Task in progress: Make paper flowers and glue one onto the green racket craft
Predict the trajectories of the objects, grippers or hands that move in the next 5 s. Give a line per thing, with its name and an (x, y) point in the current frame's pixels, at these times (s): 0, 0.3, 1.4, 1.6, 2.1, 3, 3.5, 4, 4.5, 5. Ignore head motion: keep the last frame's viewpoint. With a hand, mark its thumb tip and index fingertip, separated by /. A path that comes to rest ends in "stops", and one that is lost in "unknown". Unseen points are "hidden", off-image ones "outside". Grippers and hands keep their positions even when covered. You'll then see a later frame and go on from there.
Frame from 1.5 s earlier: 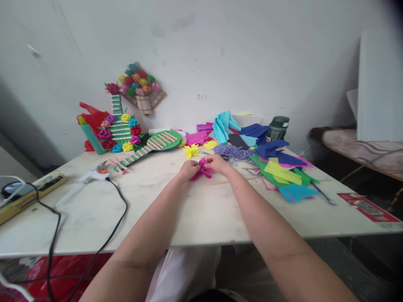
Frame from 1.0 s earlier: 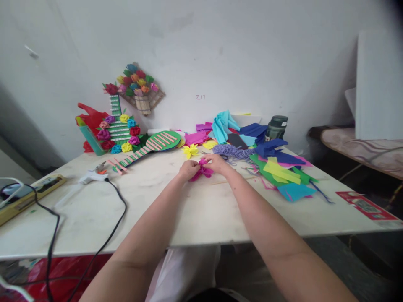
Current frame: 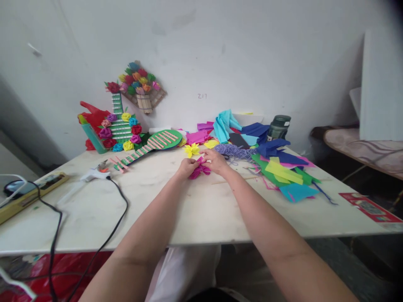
magenta paper flower: (200, 168) (199, 167) (199, 165) (202, 163) (202, 166) (205, 165) (201, 157) (198, 162) (199, 156) (200, 159)
left hand: (202, 162)/(198, 168) (201, 159)/(196, 167) (200, 159)/(197, 157) (204, 163)/(201, 157) (203, 164)/(202, 164) (203, 164)/(202, 158) (202, 153)/(202, 162) (202, 160)/(203, 163) (204, 157)/(202, 160) (206, 161)/(202, 165)
right hand: (202, 163)/(202, 165) (200, 162)/(200, 164) (201, 161)/(200, 163) (204, 159)/(203, 161) (202, 161)/(202, 163) (207, 159)/(210, 163) (208, 151)/(206, 154) (205, 156)/(202, 158) (203, 154)/(203, 155) (206, 157)/(203, 158)

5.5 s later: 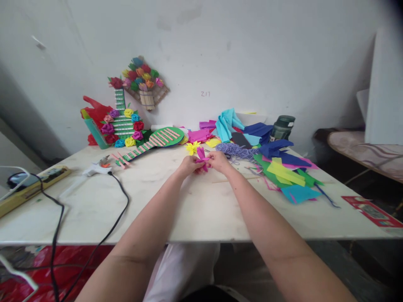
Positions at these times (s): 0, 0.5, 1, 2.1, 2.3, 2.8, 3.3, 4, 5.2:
magenta paper flower: (203, 159) (205, 169) (203, 164) (204, 165) (203, 163) (204, 162) stops
left hand: (209, 163)/(203, 166) (205, 173)/(199, 174) (208, 165)/(203, 169) (207, 167)/(201, 170) (206, 165)/(201, 169) (207, 164)/(201, 168) (203, 162)/(201, 167) stops
right hand: (206, 161)/(205, 162) (206, 169)/(208, 169) (204, 164)/(208, 165) (207, 166)/(209, 165) (205, 164)/(207, 164) (209, 162)/(210, 163) (205, 161)/(205, 161) (207, 159)/(207, 159) (204, 156)/(205, 159)

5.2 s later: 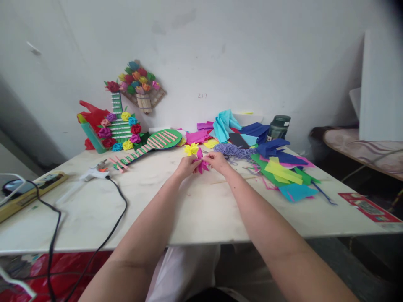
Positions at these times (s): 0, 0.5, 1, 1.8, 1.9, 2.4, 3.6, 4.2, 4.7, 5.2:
left hand: (202, 161)/(198, 168) (200, 160)/(198, 166) (202, 161)/(199, 168) (201, 163)/(199, 169) (201, 163)/(199, 169) (196, 152)/(196, 165) (197, 158)/(193, 160) (199, 163)/(196, 163) stops

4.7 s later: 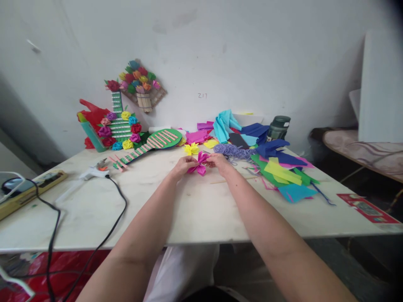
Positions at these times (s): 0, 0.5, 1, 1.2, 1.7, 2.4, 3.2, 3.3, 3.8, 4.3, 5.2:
left hand: (200, 164)/(197, 164) (200, 163)/(197, 162) (201, 164)/(198, 164) (200, 162)/(198, 160) (203, 157)/(203, 157) (201, 158)/(202, 158) stops

